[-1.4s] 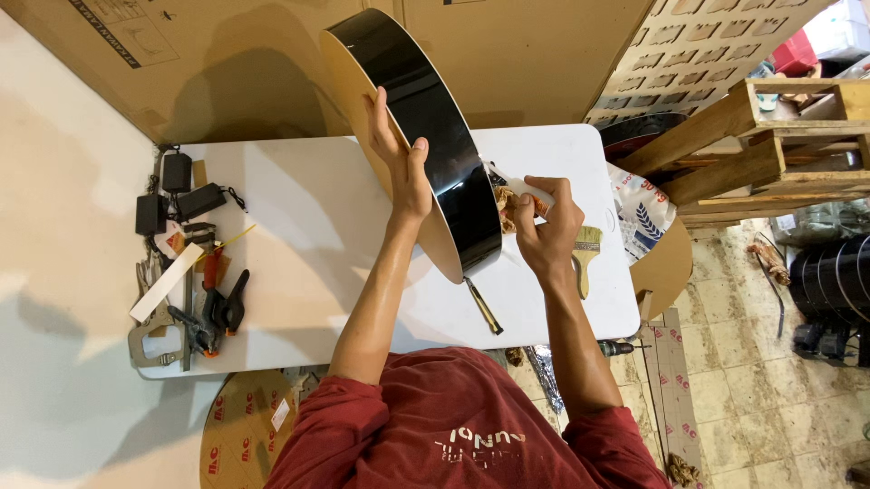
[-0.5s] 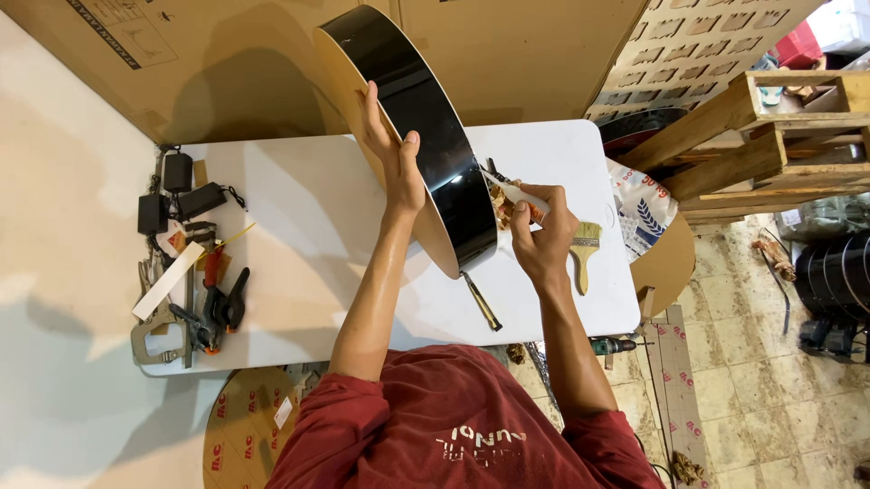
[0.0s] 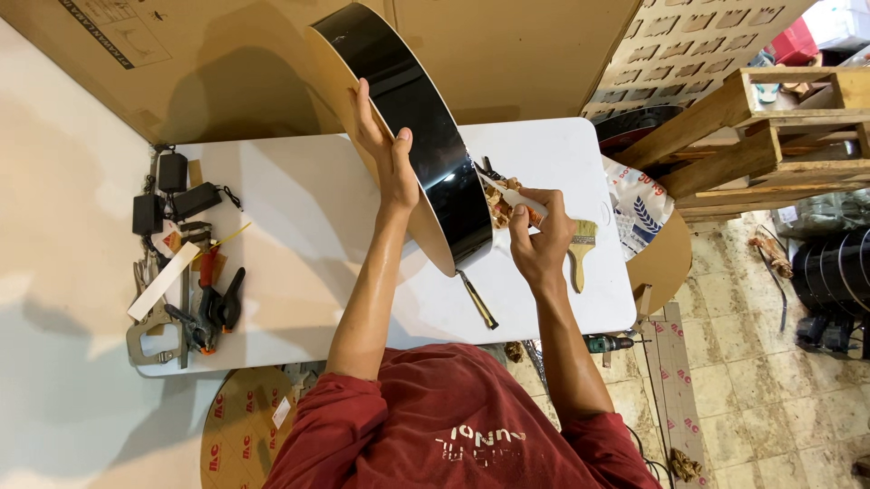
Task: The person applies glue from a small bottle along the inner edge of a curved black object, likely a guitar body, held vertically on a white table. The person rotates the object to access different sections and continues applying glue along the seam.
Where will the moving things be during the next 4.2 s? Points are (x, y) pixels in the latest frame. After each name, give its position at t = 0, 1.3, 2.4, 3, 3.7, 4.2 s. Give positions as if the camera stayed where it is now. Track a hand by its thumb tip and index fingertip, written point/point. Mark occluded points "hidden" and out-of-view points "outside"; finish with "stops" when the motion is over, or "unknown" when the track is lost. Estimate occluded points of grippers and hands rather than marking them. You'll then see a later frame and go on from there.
round black-rimmed shell with tan face: (402, 136) (400, 134) (400, 134) (404, 133) (391, 109) (390, 104)
small white glue bottle with orange label: (525, 206) (522, 209) (524, 224) (522, 223) (515, 161) (512, 164)
left hand: (402, 129)/(364, 85) (398, 124)/(361, 82) (398, 122)/(359, 80) (395, 177)/(347, 122) (422, 149)/(374, 113) (422, 147)/(373, 108)
right hand: (522, 205)/(522, 193) (520, 206)/(520, 193) (523, 222)/(522, 211) (525, 227)/(528, 212) (521, 165)/(521, 148) (511, 164)/(507, 156)

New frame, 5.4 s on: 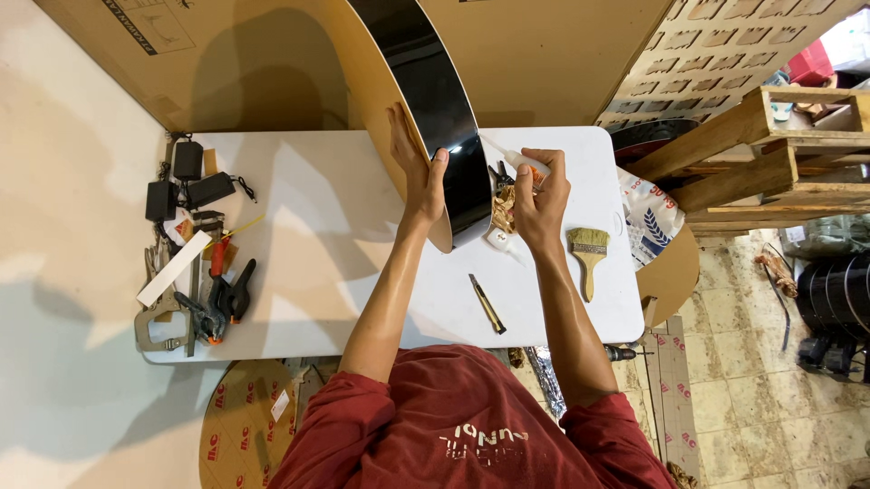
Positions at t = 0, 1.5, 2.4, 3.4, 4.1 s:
small white glue bottle with orange label: (527, 167) (527, 197) (529, 219) (526, 219) (525, 230)
right hand: (525, 168)/(524, 160) (526, 200)/(526, 191) (528, 217)/(530, 209) (525, 216)/(525, 207) (525, 230)/(525, 223)

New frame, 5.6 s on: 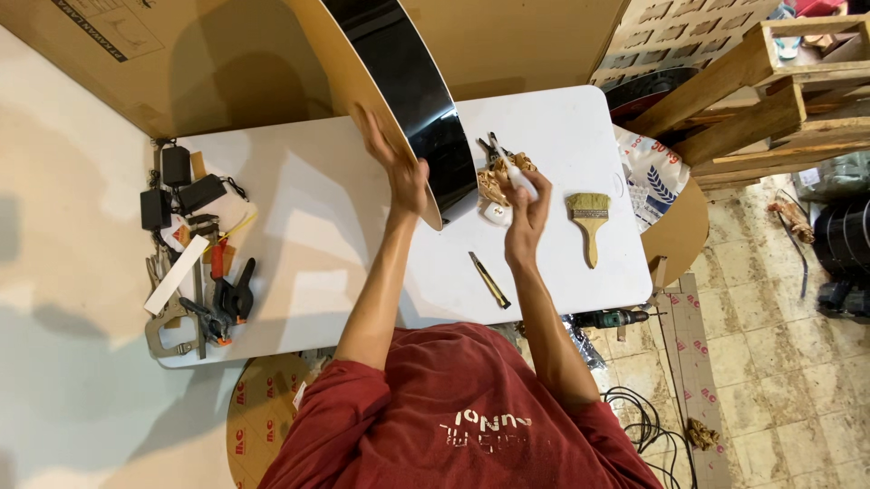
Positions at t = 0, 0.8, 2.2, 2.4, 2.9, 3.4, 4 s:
small white glue bottle with orange label: (522, 183) (529, 139) (506, 145) (506, 145) (506, 149) (507, 163) (512, 187)
left hand: (431, 160)/(366, 110) (422, 128)/(370, 94) (412, 125)/(364, 91) (411, 125)/(363, 92) stops
right hand: (523, 185)/(524, 170) (528, 141)/(529, 122) (501, 146)/(500, 133) (506, 147)/(503, 133) (503, 152)/(501, 139) (505, 163)/(504, 151) (508, 184)/(509, 173)

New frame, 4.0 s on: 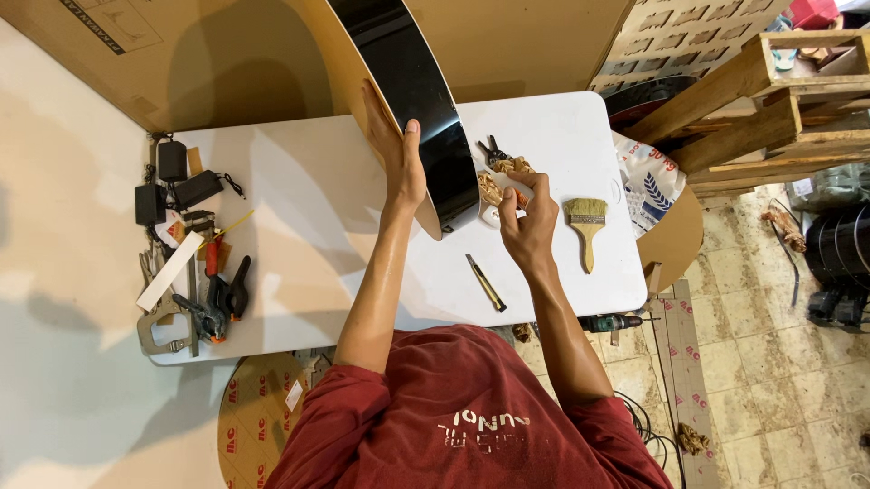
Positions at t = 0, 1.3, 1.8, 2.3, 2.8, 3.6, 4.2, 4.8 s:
round black-rimmed shell with tan face: (398, 95) (395, 95) (396, 97) (398, 98) (399, 106) (385, 118) (401, 123) (405, 131)
small white glue bottle with orange label: (514, 192) (509, 172) (512, 197) (507, 188) (507, 167) (491, 156) (558, 159) (530, 165)
left hand: (410, 122)/(365, 91) (406, 122)/(362, 88) (404, 122)/(361, 88) (436, 178)/(367, 128) (418, 156)/(373, 120) (363, 114)/(340, 98) (397, 140)/(409, 117) (408, 142)/(397, 123)
right hand: (510, 188)/(511, 177) (503, 172)/(504, 161) (509, 194)/(509, 186) (509, 191)/(508, 175) (512, 170)/(507, 153) (497, 154)/(490, 139) (554, 160)/(552, 147) (523, 165)/(519, 146)

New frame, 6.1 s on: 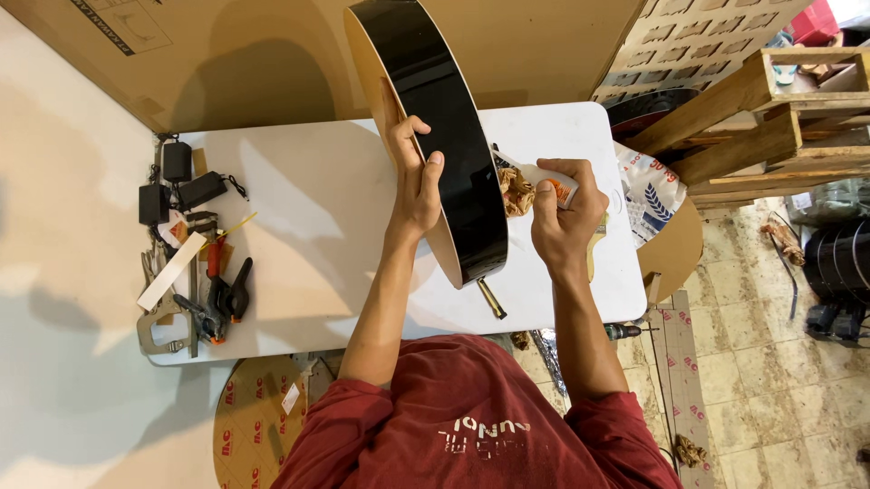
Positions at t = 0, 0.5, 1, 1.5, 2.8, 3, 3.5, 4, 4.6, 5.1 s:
round black-rimmed shell with tan face: (431, 137) (433, 140) (434, 140) (438, 135) (420, 129) (415, 125) (376, 140) (402, 120) (403, 108) (397, 106)
small white glue bottle with orange label: (549, 185) (549, 186) (551, 196) (554, 209) (563, 243) (538, 222) (509, 204) (512, 189) (528, 171) (505, 150)
left hand: (439, 152)/(430, 127) (443, 150)/(435, 127) (438, 150)/(438, 132) (438, 150)/(436, 130) (409, 126)/(406, 106) (399, 120)/(371, 79) (403, 190)/(329, 139) (395, 136)/(350, 74) (390, 101)/(334, 49) (386, 101)/(342, 54)
right hand: (545, 185)/(539, 169) (545, 191)/(540, 175) (551, 194)/(542, 182) (553, 206)/(544, 194) (557, 243)/(558, 230) (535, 228)/(540, 209) (516, 209)/(511, 188) (513, 195)/(511, 176) (522, 168)/(520, 157) (504, 149)/(496, 132)

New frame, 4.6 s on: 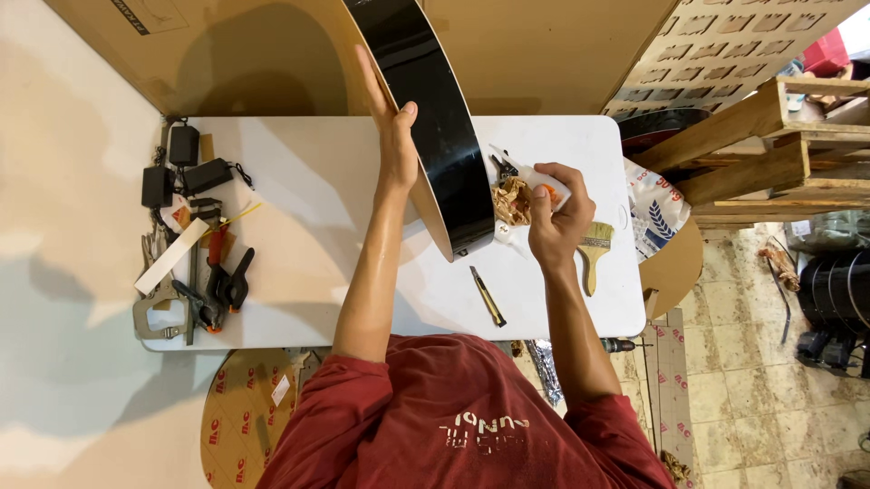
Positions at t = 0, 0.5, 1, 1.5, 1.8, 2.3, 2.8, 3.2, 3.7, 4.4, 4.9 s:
small white glue bottle with orange label: (546, 187) (524, 164) (523, 160) (523, 161) (523, 162) (521, 164) (524, 173) (526, 185) (530, 207) (529, 212) (525, 203)
right hand: (541, 183)/(538, 172) (523, 163)/(516, 146) (521, 159)/(514, 147) (521, 159)/(513, 147) (522, 159)/(514, 148) (521, 162)/(514, 148) (523, 170)/(516, 158) (525, 185)/(519, 172) (529, 204)/(527, 193) (527, 210)/(525, 197) (525, 200)/(524, 186)

